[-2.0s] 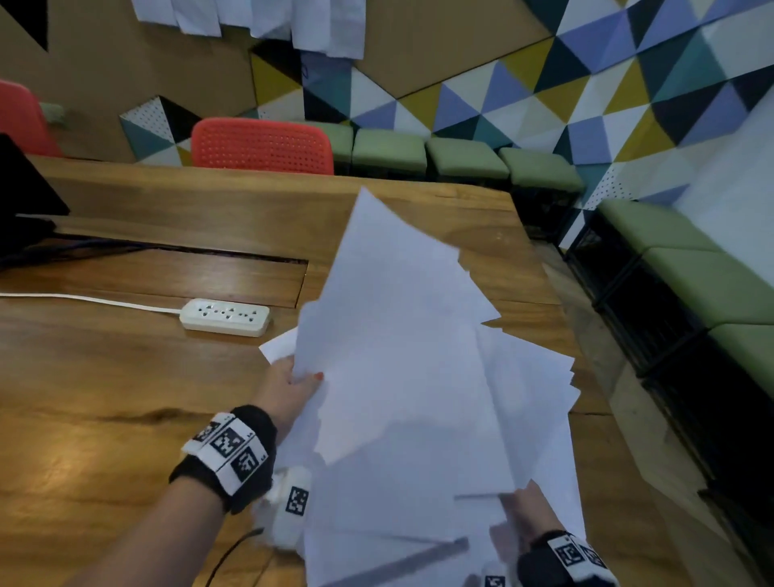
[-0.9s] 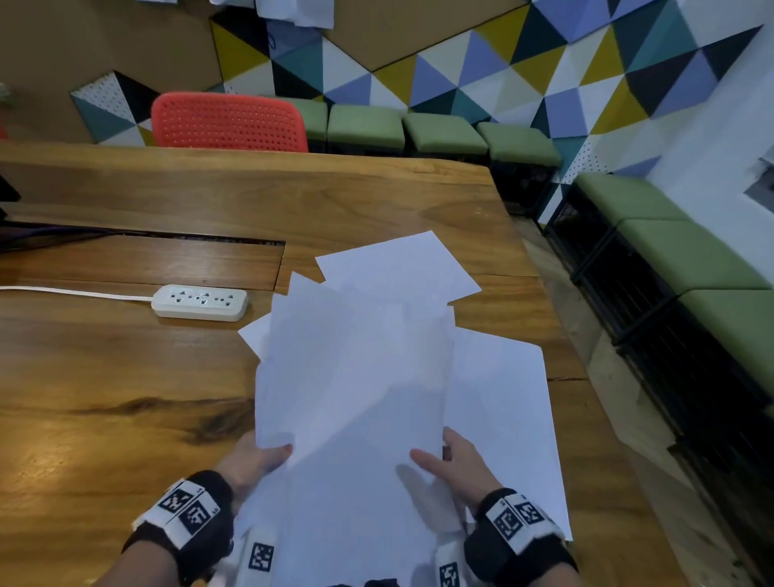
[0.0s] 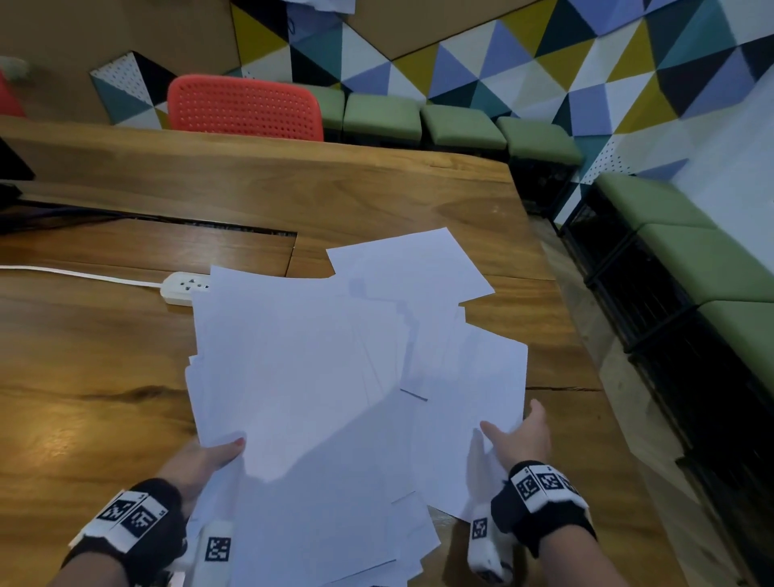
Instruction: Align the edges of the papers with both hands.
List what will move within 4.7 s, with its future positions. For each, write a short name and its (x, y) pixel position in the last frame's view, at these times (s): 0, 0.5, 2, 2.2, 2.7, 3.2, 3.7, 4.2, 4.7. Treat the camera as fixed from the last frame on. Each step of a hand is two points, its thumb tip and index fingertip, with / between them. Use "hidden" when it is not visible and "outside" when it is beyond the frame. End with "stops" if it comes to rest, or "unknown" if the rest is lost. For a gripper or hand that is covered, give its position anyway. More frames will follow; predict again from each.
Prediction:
stack of white papers: (308, 424) (298, 419) (299, 433) (300, 432) (299, 435) (309, 436) (312, 432) (310, 433) (329, 438)
small bunch of white sheets: (460, 411) (427, 363) (422, 390) (417, 388) (414, 388) (448, 414) (503, 378) (548, 314) (350, 447)
left hand: (246, 444)/(252, 436) (237, 444)/(244, 430) (244, 442)/(246, 429) (245, 441)/(247, 426) (245, 441)/(247, 431) (246, 442)/(247, 433) (246, 443)/(247, 434) (246, 443)/(249, 433) (252, 429)/(252, 424)
right hand: (487, 430)/(535, 405) (428, 360)/(454, 369) (421, 413)/(468, 407) (428, 410)/(448, 417) (421, 411)/(437, 418) (493, 426)/(489, 417) (576, 405)/(568, 395) (595, 362)/(592, 359) (424, 432)/(422, 421)

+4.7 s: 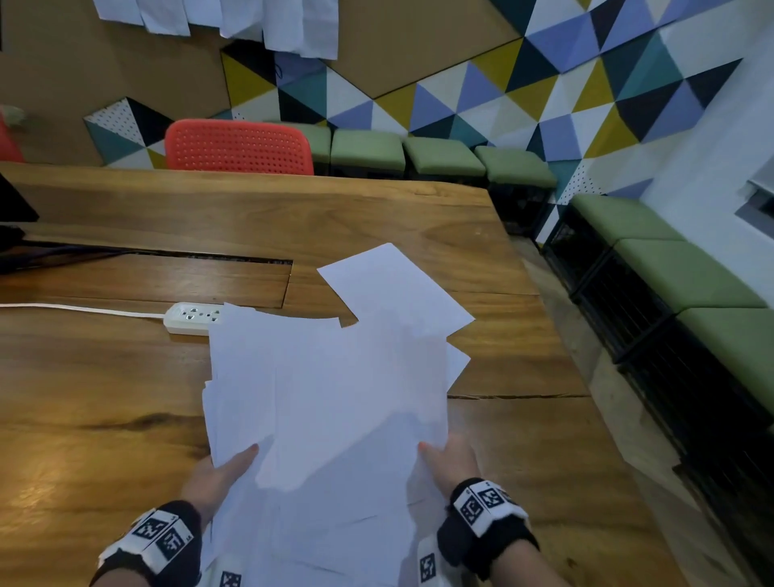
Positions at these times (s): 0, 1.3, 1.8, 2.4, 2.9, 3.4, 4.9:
stack of white papers: (333, 454) (285, 430) (296, 433) (290, 430) (298, 444) (329, 434) (424, 301)
loose white paper sheet: (397, 297) (397, 297) (391, 330) (383, 332) (406, 372) (399, 352) hidden
loose white paper sheet: (455, 363) (432, 378) (428, 431) (421, 436) (434, 433) (435, 411) hidden
left hand: (258, 449)/(257, 445) (236, 456)/(236, 446) (241, 459)/(242, 449) (242, 452)/(239, 440) (246, 457)/(243, 449) (264, 463)/(261, 449) (335, 355)/(325, 336)
right hand: (424, 443)/(421, 433) (400, 395)/(392, 375) (429, 368)/(462, 337) (445, 368)/(450, 378) (435, 429)/(479, 418) (422, 422)/(417, 420) (468, 373)/(462, 374)

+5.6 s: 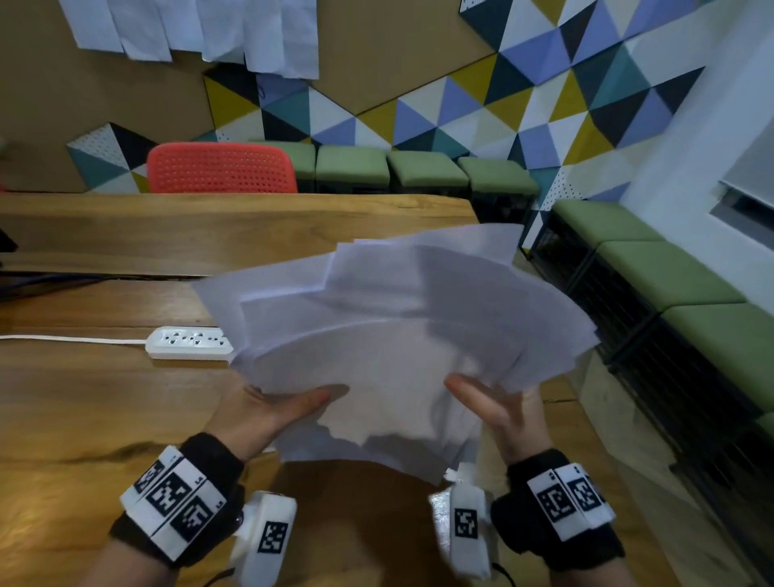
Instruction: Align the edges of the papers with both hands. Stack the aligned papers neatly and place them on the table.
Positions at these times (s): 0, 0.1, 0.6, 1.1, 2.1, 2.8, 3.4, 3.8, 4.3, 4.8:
stack of white papers: (393, 351) (380, 341) (381, 377) (387, 361) (374, 374) (382, 382) (382, 395) (373, 393) (365, 388) (377, 394)
left hand: (325, 421)/(307, 349) (318, 416)/(305, 346) (317, 417)/(312, 349) (335, 380)/(321, 365) (318, 375)/(292, 302) (283, 323)/(282, 320) (278, 322)/(268, 316) (263, 319)/(253, 316) (253, 302)/(253, 299) (312, 393)/(298, 335)
right hand: (449, 389)/(474, 340) (442, 384)/(463, 335) (435, 391)/(460, 342) (432, 404)/(440, 395) (460, 363)/(473, 333) (499, 332)/(491, 350) (493, 318)/(488, 327) (489, 326)/(475, 339) (483, 329)/(469, 335) (435, 392)/(458, 354)

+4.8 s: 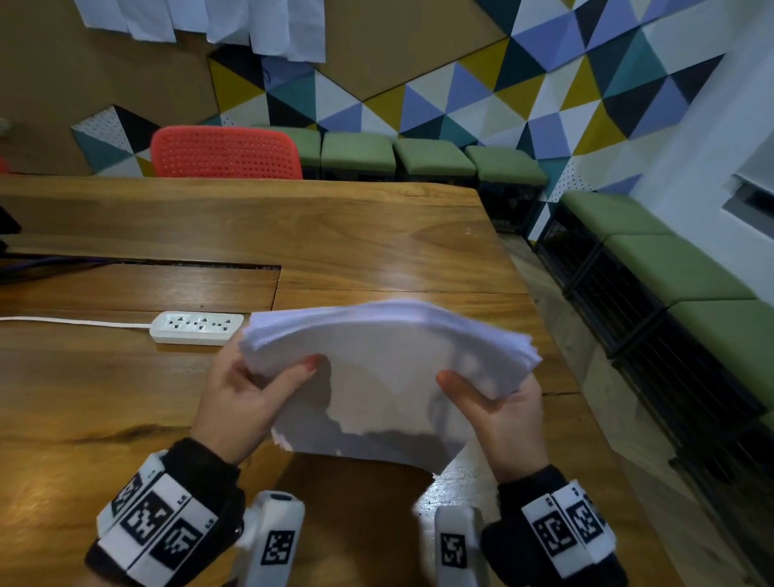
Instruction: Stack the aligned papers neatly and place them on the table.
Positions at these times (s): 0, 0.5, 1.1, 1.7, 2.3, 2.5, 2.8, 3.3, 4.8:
stack of white papers: (381, 381) (380, 391) (386, 402) (381, 386) (384, 388) (385, 382) (378, 395) (383, 400) (386, 414)
left hand: (316, 379)/(302, 321) (324, 426)/(315, 352) (284, 316)/(255, 283) (296, 309)/(283, 290) (280, 304)/(291, 293) (277, 297)/(291, 287) (327, 390)/(309, 320) (320, 445)/(327, 370) (288, 432)/(290, 392)
right hand: (439, 381)/(463, 344) (418, 406)/(437, 369) (499, 345)/(500, 306) (487, 332)/(467, 333) (495, 324)/(472, 331) (501, 320)/(471, 321) (434, 378)/(453, 344) (430, 401)/(439, 372) (481, 416)/(481, 394)

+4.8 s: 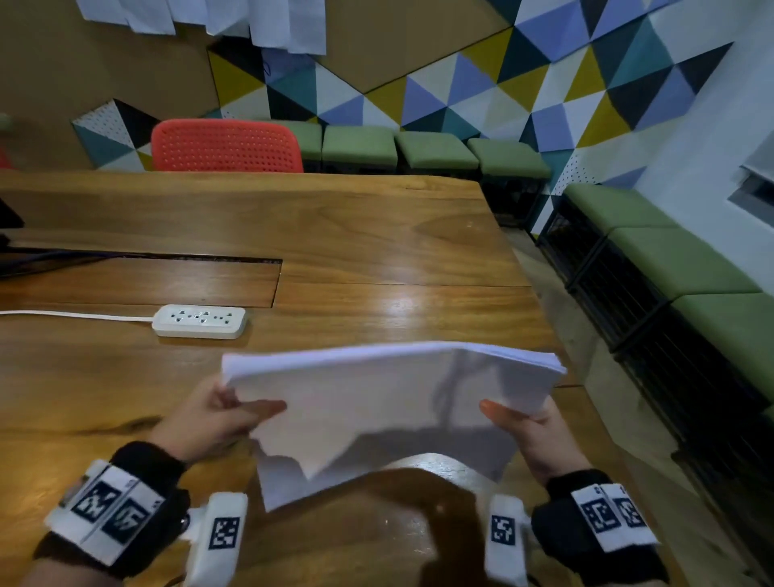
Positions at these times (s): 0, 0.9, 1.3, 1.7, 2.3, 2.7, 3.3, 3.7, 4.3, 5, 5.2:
stack of white papers: (387, 405) (383, 392) (380, 403) (379, 399) (381, 400) (376, 388) (378, 389) (382, 385) (381, 383) (379, 365) (391, 363)
left hand: (288, 423)/(291, 383) (295, 413)/(294, 403) (263, 364)/(245, 329) (254, 347)/(254, 337) (245, 356)/(278, 350) (231, 335)/(273, 346) (254, 351)/(268, 355) (284, 392)/(292, 380) (293, 413)/(294, 401) (310, 425)/(306, 387) (319, 432)/(320, 403)
right hand: (482, 408)/(482, 386) (452, 428)/(467, 412) (503, 397)/(519, 357) (492, 377)/(515, 366) (520, 367)/(496, 373) (511, 366)/(489, 363) (487, 386)/(491, 350) (460, 411)/(462, 413) (450, 431)/(457, 427) (449, 383)/(493, 357) (441, 378)/(439, 361)

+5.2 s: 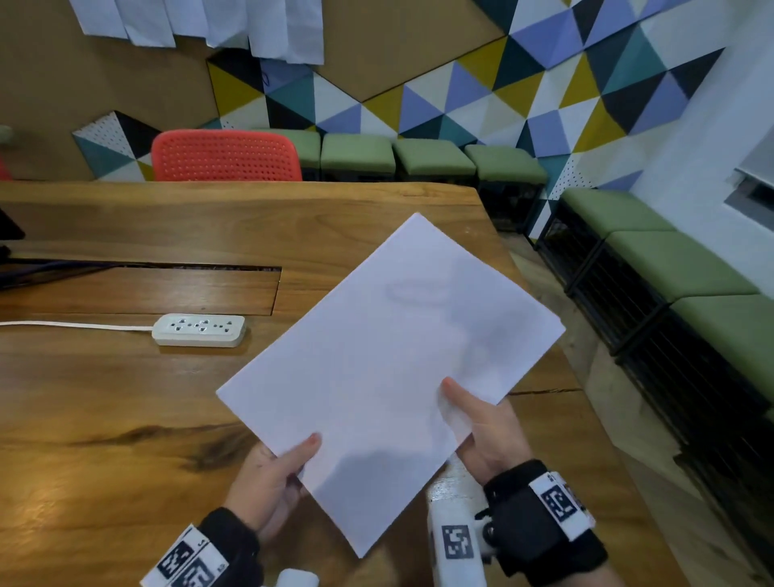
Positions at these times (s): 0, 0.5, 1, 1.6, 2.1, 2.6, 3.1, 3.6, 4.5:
stack of white papers: (389, 369) (386, 346) (385, 384) (385, 389) (383, 392) (382, 393) (382, 388) (383, 387) (394, 403)
left hand: (318, 439)/(319, 410) (329, 368)/(331, 365) (334, 391)/(321, 382) (291, 313)/(309, 320) (264, 320)/(300, 325) (257, 314)/(302, 330) (254, 304)/(310, 323) (273, 310)/(290, 317) (309, 442)/(300, 431)
right hand: (439, 384)/(437, 366) (431, 374)/(431, 368) (420, 412)/(428, 394) (489, 323)/(463, 343) (496, 330)/(464, 352) (521, 326)/(465, 334) (554, 339)/(461, 331) (500, 329)/(461, 352) (434, 444)/(433, 429)

